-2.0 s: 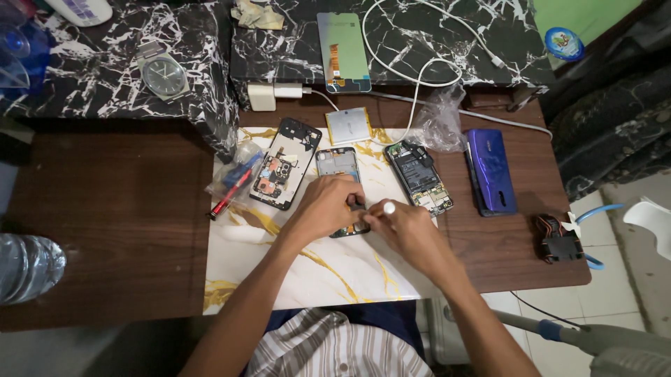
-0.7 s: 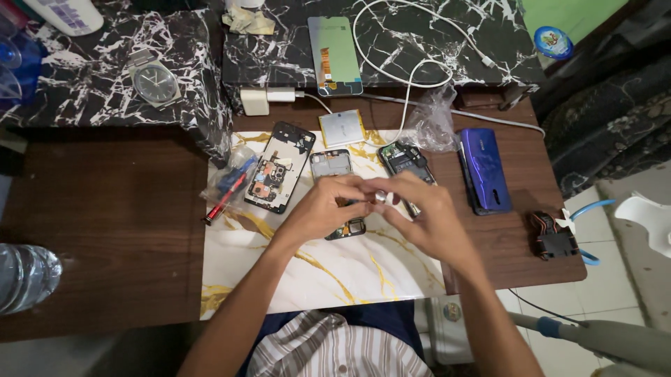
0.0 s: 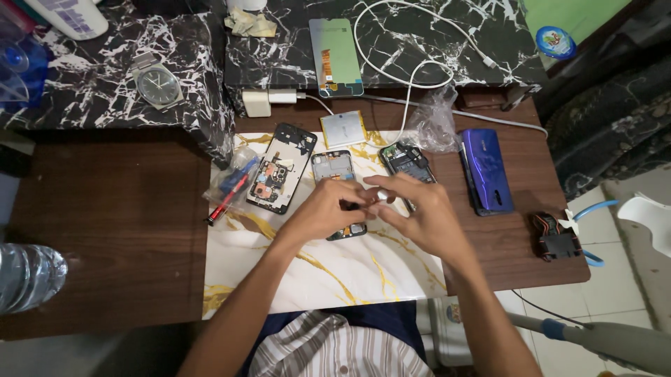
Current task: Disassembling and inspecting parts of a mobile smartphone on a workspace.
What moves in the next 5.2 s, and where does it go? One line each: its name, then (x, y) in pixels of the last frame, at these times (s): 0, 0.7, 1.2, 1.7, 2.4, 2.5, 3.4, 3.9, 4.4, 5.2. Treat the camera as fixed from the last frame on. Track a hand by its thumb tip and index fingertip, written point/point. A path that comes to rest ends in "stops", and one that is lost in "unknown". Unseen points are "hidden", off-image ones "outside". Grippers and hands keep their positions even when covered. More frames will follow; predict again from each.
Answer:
left hand: (369, 217)/(373, 206) (369, 218)/(365, 209) (365, 218)/(365, 206) (365, 220)/(361, 205) (364, 215)/(366, 207) (369, 217)/(367, 207) (367, 228)/(364, 211) (366, 218)/(369, 211) (362, 220)/(361, 211) (358, 221)/(355, 214)
right hand: (376, 210)/(368, 179) (371, 214)/(364, 201) (365, 211)/(380, 200) (363, 211)/(378, 205) (364, 208)/(375, 204) (363, 213)/(367, 202) (365, 212)/(378, 210) (366, 211)/(369, 205) (360, 213)/(380, 210) (358, 212)/(374, 212)

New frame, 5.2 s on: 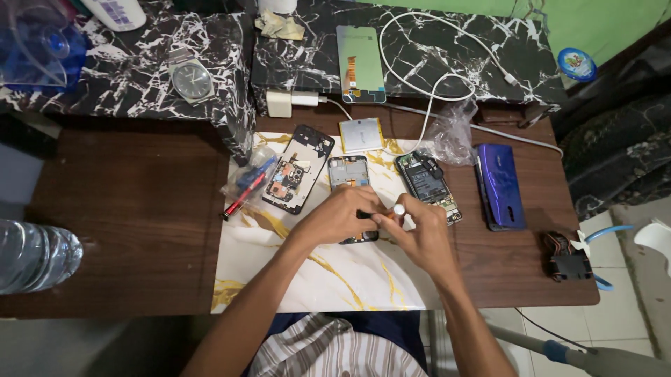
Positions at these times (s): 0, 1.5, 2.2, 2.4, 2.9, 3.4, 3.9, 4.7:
orange precision screwdriver with silver cap: (391, 214) (386, 216) (372, 173) (376, 175) (373, 180) (375, 181) (394, 175) (403, 173)
left hand: (377, 226)/(374, 219) (374, 232)/(370, 221) (292, 164)/(290, 165) (279, 181)/(274, 184) (279, 192)/(275, 187) (275, 181)/(274, 187) (366, 240)/(362, 239) (367, 235)/(365, 239)
right hand: (378, 217)/(394, 219) (372, 215)/(396, 226) (369, 172)/(365, 174) (380, 172)/(378, 171) (376, 178)/(373, 178) (379, 178)/(377, 177) (402, 170)/(397, 172) (406, 168)/(400, 171)

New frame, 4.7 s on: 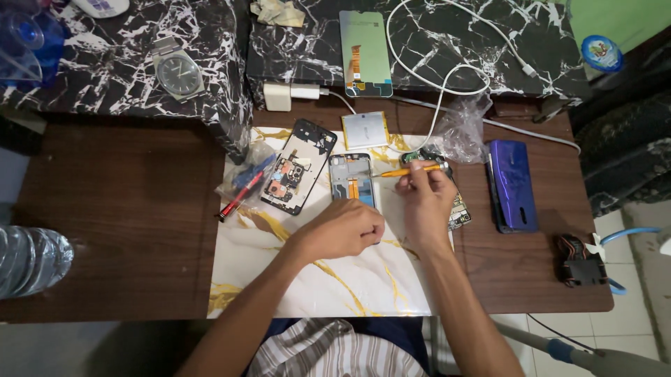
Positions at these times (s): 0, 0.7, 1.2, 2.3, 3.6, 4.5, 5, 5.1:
orange precision screwdriver with silver cap: (412, 170) (433, 170) (424, 235) (421, 236) (423, 237) (418, 238) (400, 229) (403, 228)
right hand: (415, 164)/(408, 167) (446, 164)/(435, 166) (413, 235)/(408, 233) (406, 237)/(402, 236) (409, 238)/(405, 236) (404, 238)/(402, 236) (383, 236)/(395, 229) (385, 235)/(395, 228)

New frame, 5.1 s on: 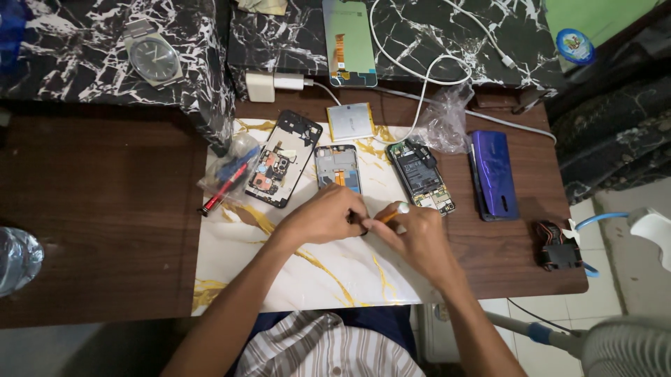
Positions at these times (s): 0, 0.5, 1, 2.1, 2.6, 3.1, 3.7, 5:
left hand: (359, 231)/(358, 223) (358, 229)/(363, 225) (360, 227)/(363, 225) (359, 229)/(363, 225) (358, 229)/(362, 225) (357, 227)/(362, 225) (364, 235)/(361, 221) (375, 231)/(376, 220)
right hand: (371, 225)/(380, 217) (381, 217)/(381, 216) (382, 216)/(383, 217) (383, 217)/(383, 218) (383, 217)/(384, 217) (382, 221)/(384, 214) (367, 225)/(381, 218) (373, 224)/(374, 198)

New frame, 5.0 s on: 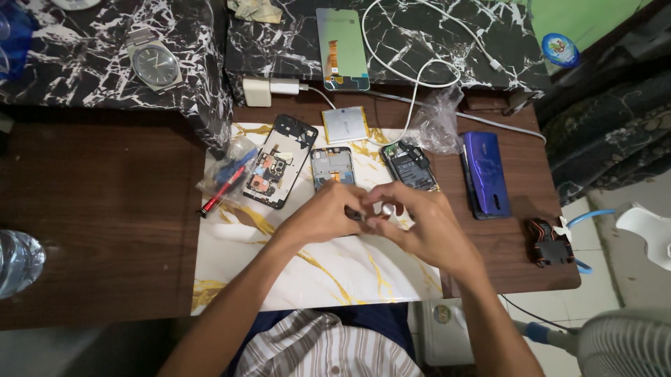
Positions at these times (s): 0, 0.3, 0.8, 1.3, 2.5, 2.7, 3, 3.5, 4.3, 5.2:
left hand: (371, 233)/(372, 222) (366, 235)/(369, 220) (366, 229)/(375, 224) (372, 231)/(379, 197) (367, 231)/(379, 197) (363, 230)/(385, 195) (363, 231)/(376, 197) (362, 233)/(377, 196) (346, 224)/(355, 211) (353, 229)/(353, 216)
right hand: (367, 224)/(368, 200) (375, 222)/(377, 207) (379, 222)/(371, 198) (366, 226)/(370, 209) (365, 228)/(371, 216) (371, 230)/(373, 220) (364, 227)/(379, 217) (363, 224)/(372, 215) (370, 230)/(367, 221) (367, 229)/(369, 222)

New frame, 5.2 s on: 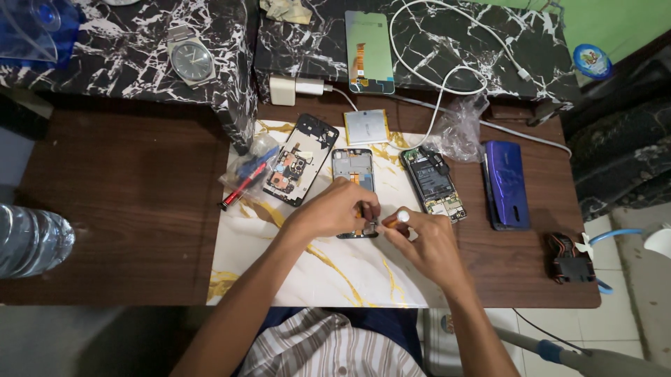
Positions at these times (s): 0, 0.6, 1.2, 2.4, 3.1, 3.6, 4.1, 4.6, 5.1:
orange precision screwdriver with silver cap: (393, 221) (403, 204) (355, 159) (377, 160) (384, 159) stops
left hand: (371, 230)/(372, 216) (367, 222)/(374, 213) (293, 148)/(291, 147) (296, 164)/(298, 167) (337, 223)/(335, 224) (340, 223)/(340, 225) (340, 223)/(341, 225) (343, 214)/(337, 213) (339, 192)/(339, 189)
right hand: (386, 231)/(388, 224) (393, 210)/(397, 213) (343, 164)/(340, 166) (367, 161)/(363, 158) (372, 158)/(368, 163) (373, 157)/(370, 162) (371, 155)/(369, 160) (375, 155)/(371, 161) (380, 154)/(372, 162)

